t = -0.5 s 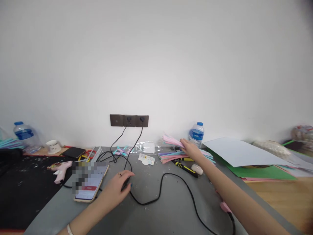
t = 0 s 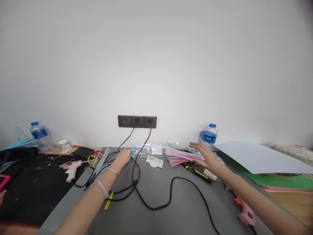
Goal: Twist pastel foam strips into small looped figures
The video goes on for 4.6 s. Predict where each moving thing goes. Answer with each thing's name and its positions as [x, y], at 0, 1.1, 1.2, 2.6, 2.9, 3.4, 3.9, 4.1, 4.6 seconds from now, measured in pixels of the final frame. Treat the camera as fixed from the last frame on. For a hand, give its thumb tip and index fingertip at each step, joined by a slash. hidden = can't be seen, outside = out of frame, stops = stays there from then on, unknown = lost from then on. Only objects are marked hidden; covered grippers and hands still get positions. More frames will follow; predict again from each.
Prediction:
long pink strip: hidden hidden hidden [133, 166] [155, 182] [159, 187] [163, 186] [160, 181] [161, 180]
left hand: [133, 154]/[132, 152] [134, 154]/[133, 150] [135, 154]/[134, 150] [127, 161]/[125, 159] [154, 185]/[152, 183] [159, 190]/[158, 186] [161, 187]/[158, 187] [160, 183]/[157, 181] [159, 180]/[156, 180]
right hand: [193, 159]/[189, 148] [197, 229]/[185, 194] [195, 231]/[184, 195] [175, 209]/[167, 197] [156, 193]/[150, 184] [160, 185]/[159, 184] [165, 183]/[163, 182] [162, 180]/[158, 179] [164, 178]/[164, 179]

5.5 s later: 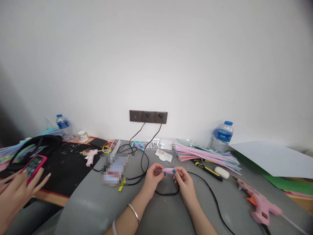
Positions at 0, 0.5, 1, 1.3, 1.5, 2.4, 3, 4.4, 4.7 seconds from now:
long pink strip: [169, 170] [170, 171] [165, 167] [167, 171] [166, 171] [167, 174] [167, 172] [175, 180] [175, 178]
left hand: [168, 174]/[164, 170] [168, 172]/[165, 172] [161, 170]/[162, 164] [165, 172]/[167, 171] [166, 173]/[167, 172] [167, 177]/[168, 176] [170, 175]/[166, 177] [132, 177]/[135, 172] unknown
right hand: [173, 170]/[173, 171] [173, 171]/[171, 172] [174, 170]/[173, 167] [170, 173]/[169, 172] [168, 174]/[168, 174] [168, 179]/[169, 179] [166, 178]/[169, 179] [189, 168]/[188, 178] [194, 169]/[182, 172]

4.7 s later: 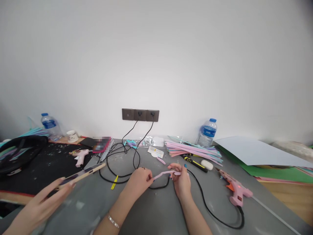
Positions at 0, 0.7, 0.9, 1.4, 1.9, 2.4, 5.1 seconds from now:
long pink strip: [166, 172] [157, 184] [157, 180] [161, 192] [166, 206] [175, 199] [168, 189]
phone in a bright pink case: [101, 146] [101, 146] [101, 146] [101, 146] [101, 146] [101, 146] [112, 138]
right hand: [182, 163]/[172, 167] [168, 190]/[169, 195] [180, 178]/[179, 188] [184, 184]/[187, 193] [192, 182]/[193, 191] [193, 182]/[194, 188] [189, 177]/[188, 180]

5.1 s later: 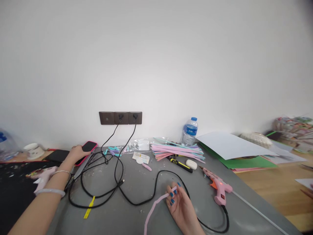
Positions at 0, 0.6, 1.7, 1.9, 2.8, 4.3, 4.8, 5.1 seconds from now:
long pink strip: [155, 204] [154, 206] [151, 204] [147, 199] [153, 148] [160, 175] [164, 178] [184, 161]
phone in a bright pink case: [87, 150] [93, 151] [95, 154] [92, 156] stops
left hand: [92, 151]/[84, 152] [98, 152]/[91, 150] [99, 154]/[91, 150] [96, 149]/[93, 142] [146, 155]/[145, 148] unknown
right hand: [176, 186]/[175, 189] [177, 186]/[176, 190] [179, 185]/[178, 189] [182, 183]/[183, 186] [170, 141]/[170, 146] [165, 151]/[164, 151] [157, 158]/[154, 151] [170, 150]/[168, 144]

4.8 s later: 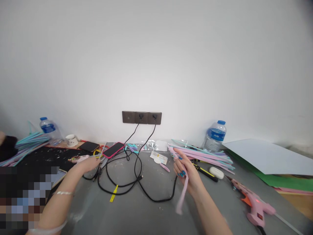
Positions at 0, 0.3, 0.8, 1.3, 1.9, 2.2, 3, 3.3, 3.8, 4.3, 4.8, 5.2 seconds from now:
long pink strip: [186, 180] [210, 166] [186, 152] [174, 148] [171, 150] [170, 152] [171, 152] [168, 154] [175, 155] [183, 147] [173, 154] [176, 162]
translucent glue stick: hidden hidden [172, 139] [165, 137] [171, 149] [169, 148] [167, 144] [164, 141] [154, 142] [180, 174] [165, 142] [173, 152]
right hand: [179, 158]/[176, 151] [194, 153]/[191, 146] [170, 140]/[165, 137] [178, 141]/[169, 149] [168, 146]/[173, 160] [165, 150]/[164, 151] [161, 149]/[161, 152] [158, 151]/[159, 155] [163, 150]/[162, 152] [182, 144]/[183, 149] [162, 154]/[163, 160] [168, 160]/[169, 164]

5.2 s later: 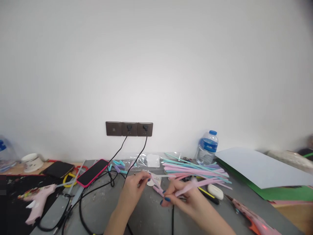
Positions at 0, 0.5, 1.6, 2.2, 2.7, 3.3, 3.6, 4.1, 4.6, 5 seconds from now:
long pink strip: [175, 193] [172, 183] [169, 201] [168, 190] [173, 191] [166, 187] [172, 195] [162, 180] [170, 193] [167, 188]
translucent glue stick: [169, 176] [193, 192] [168, 175] [199, 202] [179, 190] [173, 173] [181, 201] [176, 173] [187, 205] [188, 200]
left hand: [150, 180]/[152, 178] [154, 182]/[153, 181] [148, 176]/[149, 174] [158, 188]/[157, 187] [156, 189]/[159, 188] [150, 175]/[151, 174] [159, 193]/[163, 194] [153, 177]/[152, 176] [156, 192]/[160, 193] [153, 186]/[153, 185]
right hand: [166, 193]/[167, 200] [169, 181]/[171, 187] [169, 202]/[167, 211] [172, 183]/[174, 187] [179, 189]/[177, 197] [171, 196]/[169, 202] [180, 191]/[180, 199] [165, 188]/[165, 194] [178, 179]/[178, 184] [183, 180]/[183, 185]

